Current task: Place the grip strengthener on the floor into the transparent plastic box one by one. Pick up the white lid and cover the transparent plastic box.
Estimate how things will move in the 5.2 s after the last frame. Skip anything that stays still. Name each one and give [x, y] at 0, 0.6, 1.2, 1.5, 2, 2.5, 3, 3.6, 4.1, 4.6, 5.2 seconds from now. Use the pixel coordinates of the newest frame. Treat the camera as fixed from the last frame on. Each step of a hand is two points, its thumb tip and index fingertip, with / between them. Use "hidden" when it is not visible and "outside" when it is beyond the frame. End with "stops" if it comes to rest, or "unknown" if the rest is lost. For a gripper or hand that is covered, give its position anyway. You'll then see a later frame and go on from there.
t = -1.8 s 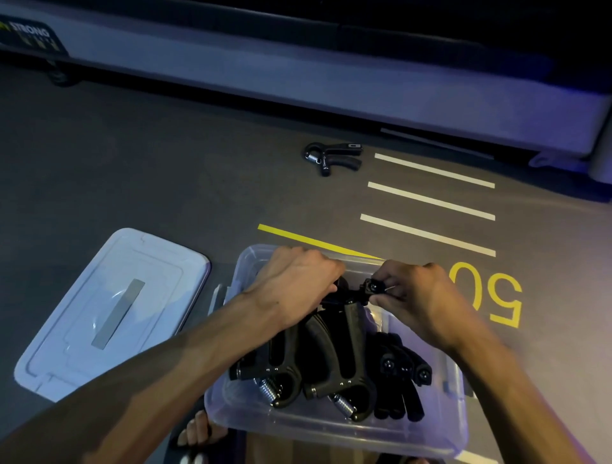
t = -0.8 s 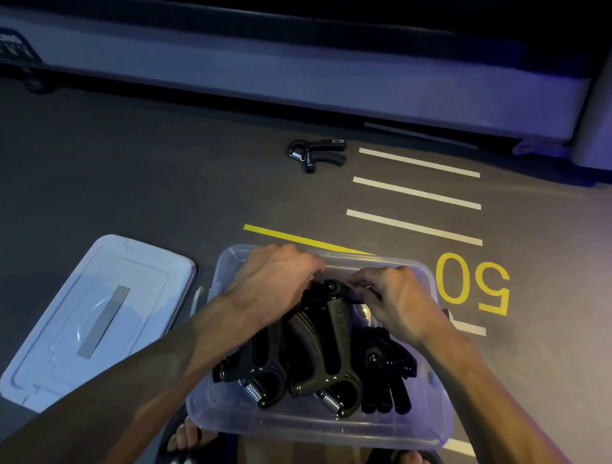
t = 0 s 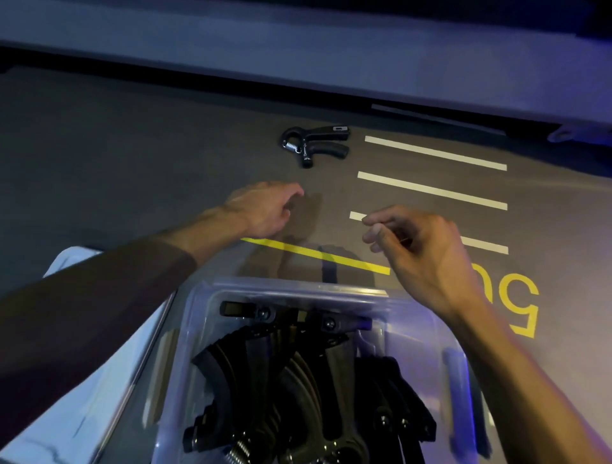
black grip strengthener: [314, 144] [321, 152] [388, 206] [459, 323] [430, 386] [401, 380] [396, 368] [388, 359] [395, 367] stops
left hand: [286, 211]/[299, 193] [313, 179]/[316, 173] [330, 199]/[342, 201] [365, 282]/[366, 274] [335, 332]/[339, 318] [339, 330]/[353, 314] [341, 332]/[357, 316] [336, 334]/[357, 320] [331, 333]/[355, 317] [280, 345]/[302, 329] [80, 367]/[95, 348]
right hand: [380, 228]/[366, 226] [375, 228]/[363, 229] [435, 229]/[459, 185] [518, 305]/[522, 268] [425, 376]/[456, 376] [398, 387]/[442, 395] [415, 388]/[411, 352] [390, 359]/[387, 340] [388, 355]/[396, 339] [391, 356]/[405, 334] [159, 303]/[163, 306]

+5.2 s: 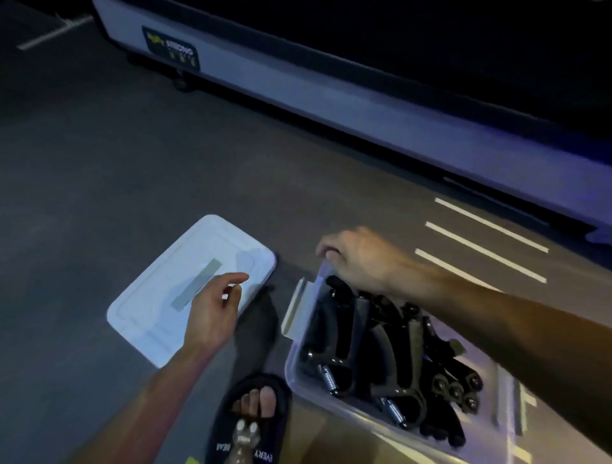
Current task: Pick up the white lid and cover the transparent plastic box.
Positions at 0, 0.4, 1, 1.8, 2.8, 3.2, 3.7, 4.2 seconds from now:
white lid with gray handle: [193, 287] [189, 289] [180, 299] [360, 263] [409, 353] [407, 354] stops
transparent plastic box: [402, 368] [402, 368] [402, 368] [402, 368] [402, 368] [402, 368] [402, 368] [377, 418]
left hand: [234, 287]/[247, 278] [169, 320]/[167, 314] [148, 323]/[136, 313] [265, 258]/[259, 243] [323, 318]/[325, 295] [324, 327]/[318, 287] [326, 331]/[307, 328] [319, 327]/[308, 328]
right hand: [330, 250]/[320, 257] [250, 263]/[253, 247] [240, 257]/[252, 259] [470, 285]/[492, 316] [508, 388]/[512, 406] [502, 385]/[518, 398] [503, 388]/[538, 404] [508, 391]/[534, 397]

